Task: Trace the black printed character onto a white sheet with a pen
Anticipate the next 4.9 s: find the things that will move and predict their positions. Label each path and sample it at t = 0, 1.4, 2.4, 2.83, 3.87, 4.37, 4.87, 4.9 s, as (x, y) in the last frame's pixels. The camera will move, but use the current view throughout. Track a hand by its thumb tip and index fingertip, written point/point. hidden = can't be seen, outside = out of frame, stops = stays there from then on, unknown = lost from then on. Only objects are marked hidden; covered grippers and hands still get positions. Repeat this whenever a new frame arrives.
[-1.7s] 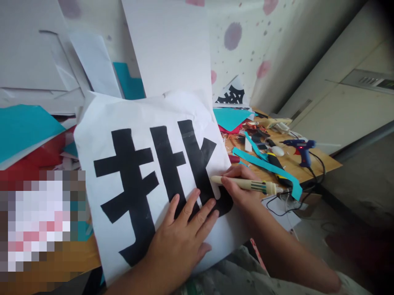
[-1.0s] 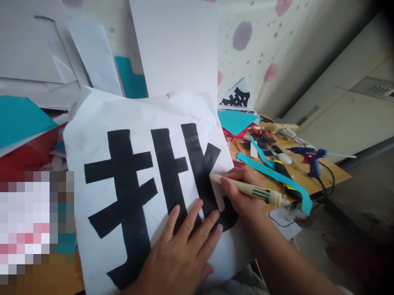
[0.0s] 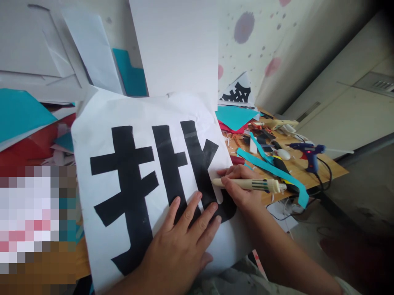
cream multicolor pen: (247, 184) (252, 207) (255, 184) (248, 180) (248, 170) (246, 164) (261, 166) (260, 166)
right hand: (221, 178)/(227, 185) (227, 197)/(230, 199) (229, 176)/(234, 181) (221, 172)/(225, 177) (225, 158)/(230, 165) (226, 152)/(230, 160) (251, 149)/(251, 144) (251, 149)/(251, 144)

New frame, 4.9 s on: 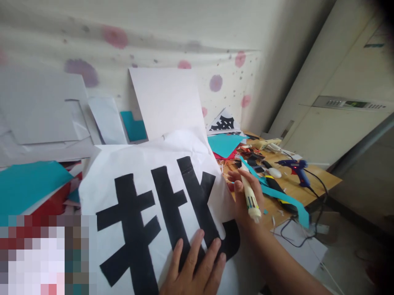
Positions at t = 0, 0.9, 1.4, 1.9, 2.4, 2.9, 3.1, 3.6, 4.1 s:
cream multicolor pen: (249, 194) (247, 224) (248, 225) (259, 220) (226, 194) (222, 195) (223, 196) (226, 197) (228, 198)
paper with large black printed character: (160, 221) (155, 257) (161, 255) (157, 251) (152, 242) stops
left hand: (222, 279)/(223, 258) (207, 237)/(207, 200) (191, 163)/(175, 142) (194, 163)/(173, 152) (192, 160)/(174, 152) stops
right hand: (237, 180)/(238, 174) (226, 204)/(230, 201) (225, 204)/(231, 202) (231, 207)/(222, 191) (201, 177)/(206, 182) (198, 178)/(203, 184) (199, 180)/(204, 187) (200, 184)/(204, 189) (202, 188)/(207, 194)

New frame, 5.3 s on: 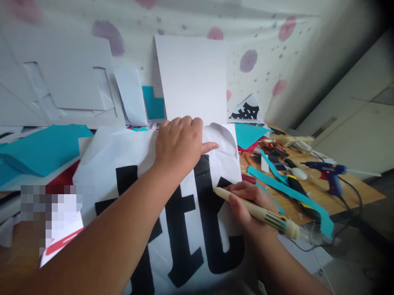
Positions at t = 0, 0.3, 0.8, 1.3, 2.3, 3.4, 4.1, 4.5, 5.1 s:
cream multicolor pen: (257, 211) (257, 215) (256, 213) (256, 215) (258, 212) (262, 203) (262, 201) (263, 201) (267, 199)
right hand: (229, 194)/(233, 202) (229, 195)/(233, 203) (227, 195)/(231, 202) (228, 197)/(233, 204) (228, 195)/(233, 202) (233, 185)/(239, 193) (236, 182)/(241, 191) (237, 183)/(242, 191) (244, 182)/(248, 192)

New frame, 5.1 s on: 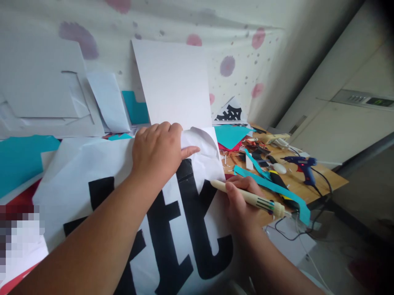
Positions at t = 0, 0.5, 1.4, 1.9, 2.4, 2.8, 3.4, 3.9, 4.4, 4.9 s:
cream multicolor pen: (248, 197) (255, 202) (254, 201) (257, 199) (262, 204) (233, 187) (233, 193) (238, 208) (230, 181) (231, 182)
right hand: (227, 183)/(232, 193) (234, 184)/(238, 198) (234, 183)/(237, 197) (237, 184)/(242, 197) (235, 184)/(237, 188) (207, 170)/(214, 177) (206, 181)/(213, 189) (212, 193)/(218, 201) (206, 165)/(213, 174) (206, 166)/(212, 174)

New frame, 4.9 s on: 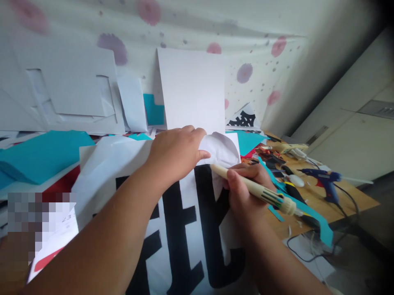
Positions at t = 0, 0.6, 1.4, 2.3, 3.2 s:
cream multicolor pen: (254, 189) (233, 197) (242, 198) (256, 191) (274, 192)
right hand: (227, 171)/(233, 180) (204, 175)/(212, 184) (217, 172)/(221, 183) (232, 170)/(235, 181) (257, 176)/(264, 164)

